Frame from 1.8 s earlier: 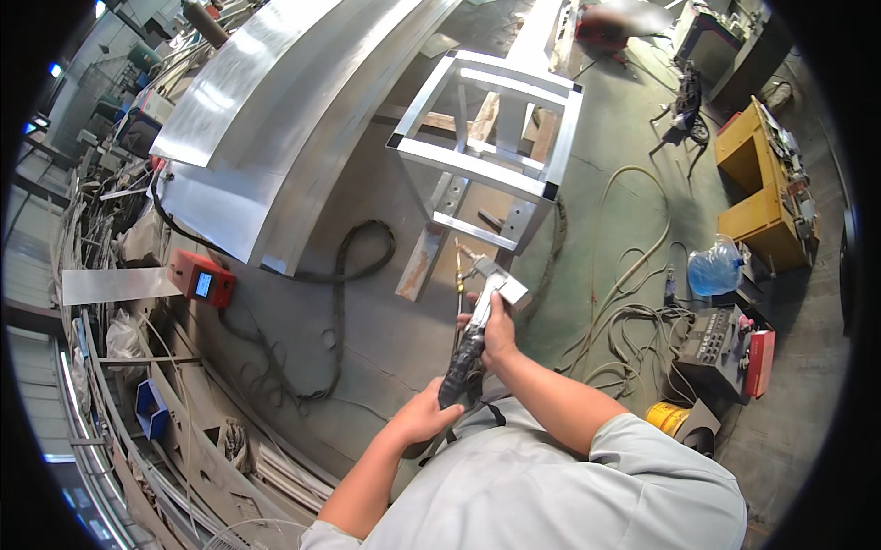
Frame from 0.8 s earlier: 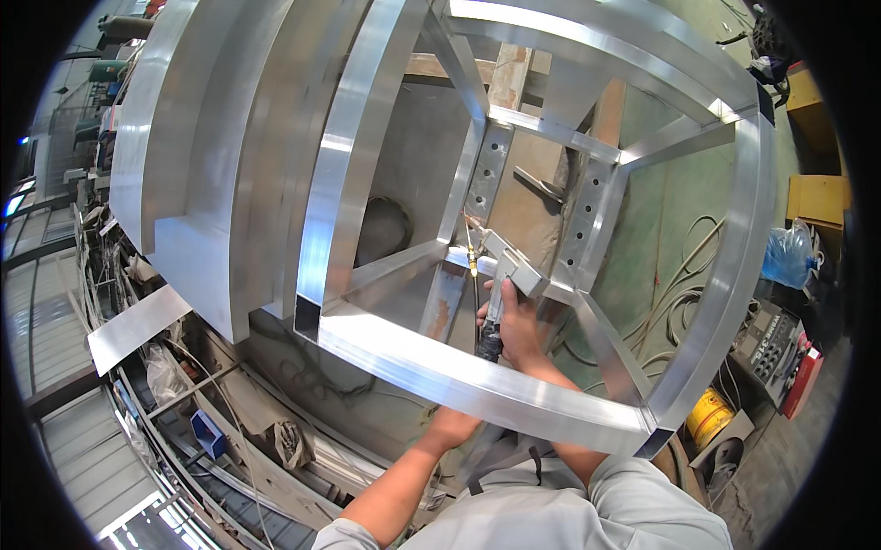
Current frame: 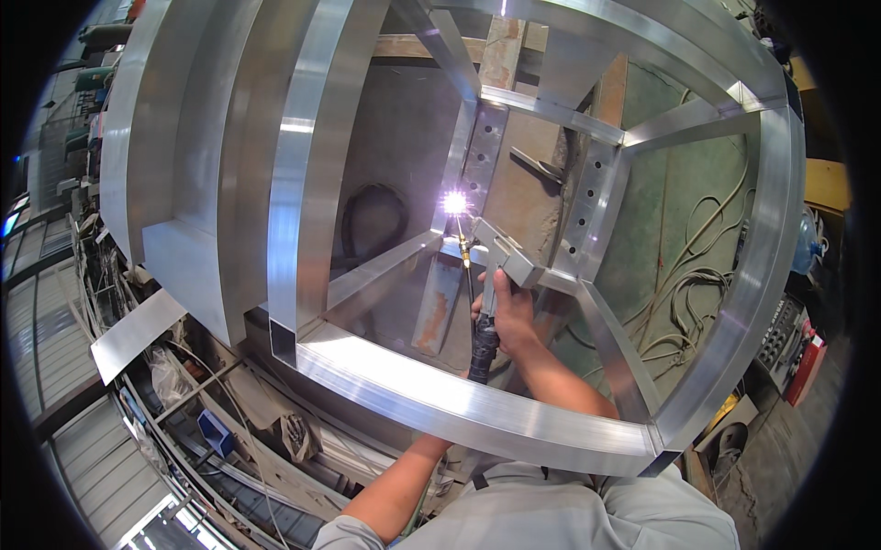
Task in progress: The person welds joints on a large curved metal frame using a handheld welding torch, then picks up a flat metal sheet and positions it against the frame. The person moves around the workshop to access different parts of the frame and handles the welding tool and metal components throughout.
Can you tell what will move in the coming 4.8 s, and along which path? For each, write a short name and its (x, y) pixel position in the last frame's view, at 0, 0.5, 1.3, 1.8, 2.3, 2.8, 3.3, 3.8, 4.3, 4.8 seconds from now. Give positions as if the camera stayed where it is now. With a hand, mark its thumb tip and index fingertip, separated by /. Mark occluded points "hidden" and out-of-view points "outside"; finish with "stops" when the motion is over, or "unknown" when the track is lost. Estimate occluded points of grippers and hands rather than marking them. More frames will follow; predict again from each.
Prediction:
left hand: (492, 399)/(480, 377) (489, 412)/(484, 391) (481, 415)/(485, 401) (485, 422)/(489, 410) (493, 428)/(495, 424) (519, 433)/(514, 393) (521, 422)/(514, 389) (528, 414)/(522, 381) (531, 408)/(525, 378) (519, 421)/(517, 385)
right hand: (500, 269)/(484, 278) (497, 273)/(483, 281) (493, 279)/(480, 288) (491, 279)/(480, 289) (491, 265)/(488, 268) (513, 250)/(507, 254) (497, 249)/(495, 255) (494, 242)/(493, 248) (492, 237)/(490, 245) (510, 233)/(490, 235)

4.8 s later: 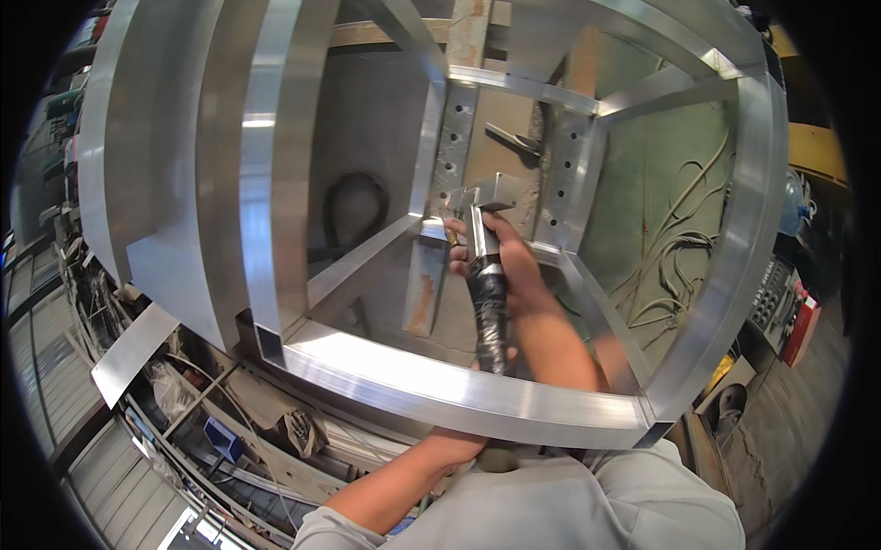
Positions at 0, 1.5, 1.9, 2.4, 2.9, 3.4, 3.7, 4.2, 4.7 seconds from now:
handheld laser welding torch: (480, 236) (532, 140) (531, 138) (531, 142) (530, 146) (529, 149) (528, 152) (530, 158) (528, 164)
left hand: (513, 399)/(509, 363) (526, 274)/(521, 268) (523, 273)/(516, 266) (519, 277)/(514, 268) (518, 279)/(512, 272) (515, 284)/(507, 278) (513, 288)/(505, 281) (509, 293)/(502, 287) (507, 298)/(499, 294)
right hand: (488, 211)/(469, 215) (524, 152)/(555, 142) (521, 152)/(554, 142) (519, 153)/(555, 144) (519, 157)/(555, 150) (518, 160)/(554, 153) (518, 164)/(551, 158) (519, 170)/(542, 161) (518, 176)/(543, 164)

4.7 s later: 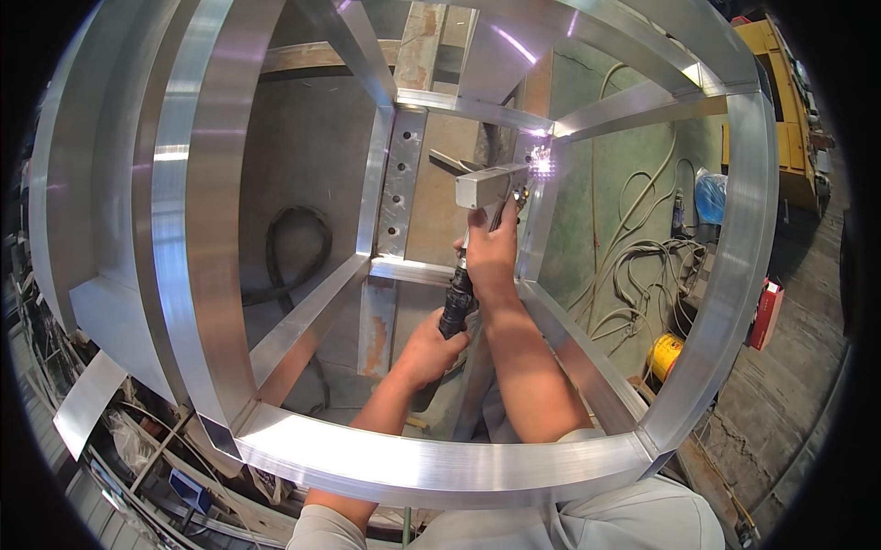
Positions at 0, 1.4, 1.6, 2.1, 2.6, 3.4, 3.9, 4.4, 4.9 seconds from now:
handheld laser welding torch: (482, 192) (481, 218) (480, 218) (479, 228) (477, 234) (476, 249) (474, 255) (473, 260) (471, 267)
left hand: (469, 335)/(459, 332) (464, 355)/(455, 349) (463, 359)/(454, 353) (462, 364)/(452, 360) (461, 372)/(451, 367) (457, 381)/(449, 374) (456, 387)/(452, 377) (455, 393)/(448, 380) (428, 384)/(437, 376)
right hand: (473, 207)/(497, 191) (470, 230)/(499, 212) (469, 232)/(498, 215) (466, 241)/(494, 224) (462, 247)/(501, 235) (460, 259)/(493, 244) (462, 270)/(496, 253) (462, 282)/(496, 259) (460, 289)/(494, 268)

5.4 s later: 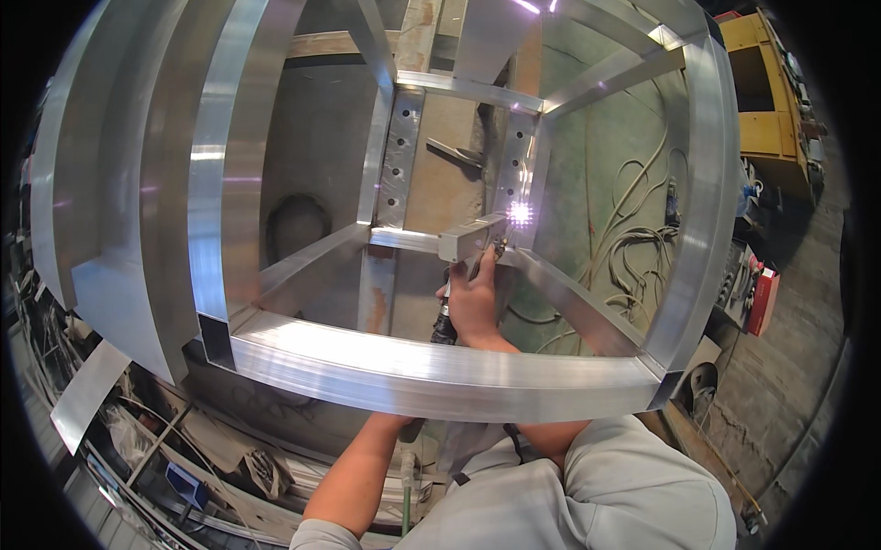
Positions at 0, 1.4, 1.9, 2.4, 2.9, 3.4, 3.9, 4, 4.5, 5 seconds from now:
handheld laser welding torch: (465, 245) (465, 256) (485, 306) (480, 430) (504, 457) (747, 340) hidden hidden (667, 130) (567, 187)
left hand: (433, 376)/(433, 358) (441, 392)/(440, 390) (441, 453)/(415, 436) (460, 517)/(447, 511) (500, 514)/(497, 500) (561, 453)/(547, 432) (590, 399)/(563, 393) (579, 408)/(562, 405) (603, 384)/(596, 376) (655, 362)/(654, 357)
right hand: (453, 261)/(488, 247) (452, 268)/(483, 262) (453, 350)/(452, 333) (470, 446)/(461, 448) (506, 489)/(498, 481) (766, 425)/(756, 383) unknown

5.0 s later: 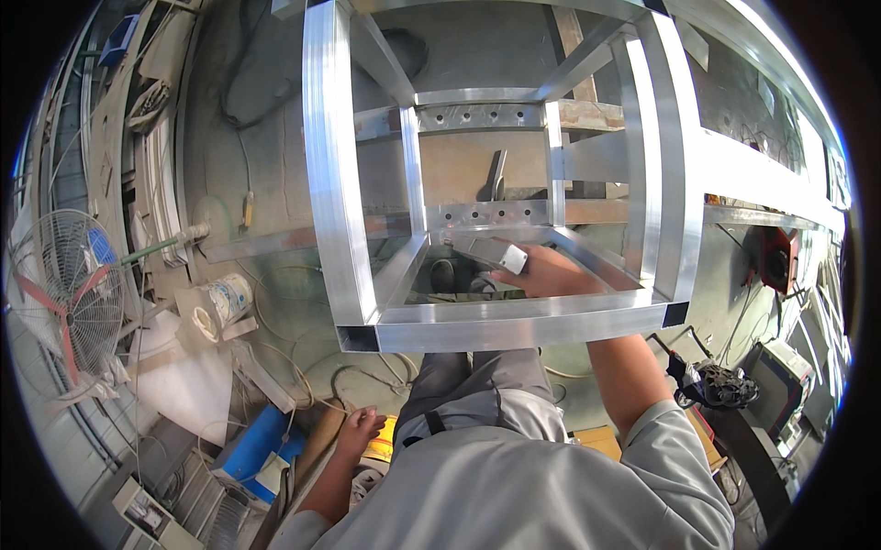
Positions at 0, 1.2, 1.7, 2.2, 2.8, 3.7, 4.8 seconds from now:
handheld laser welding torch: (498, 256) (600, 216) (511, 199) (481, 190) (477, 193) (480, 193) (492, 189)
left hand: (372, 409)/(376, 409) (469, 432)/(472, 431) (503, 446)/(508, 444) (513, 445)/(515, 443) unknown
right hand: (500, 279)/(498, 239) (634, 242)/(625, 223) (519, 219)/(520, 213) (486, 207)/(493, 208) (481, 211)/(487, 212) (482, 211)/(485, 209) (496, 210)/(499, 208)

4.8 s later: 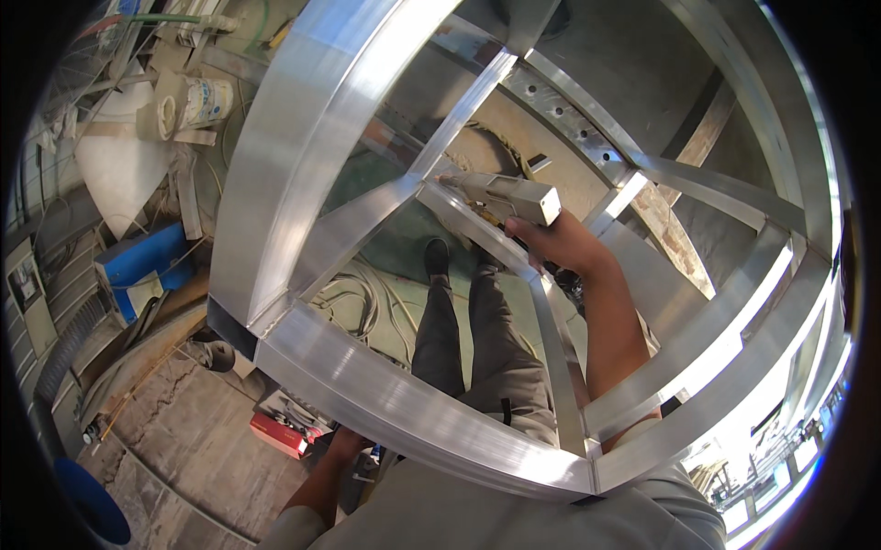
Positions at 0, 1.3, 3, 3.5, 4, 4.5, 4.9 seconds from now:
handheld laser welding torch: (523, 201) (517, 200) (510, 131) (508, 135) (515, 143) (522, 148) (528, 153)
right hand: (509, 224)/(513, 221) (503, 223)/(505, 220) (516, 169)/(530, 102) (519, 168)/(529, 105) (522, 178)/(538, 112) (534, 181)/(544, 117) (543, 185)/(549, 122)

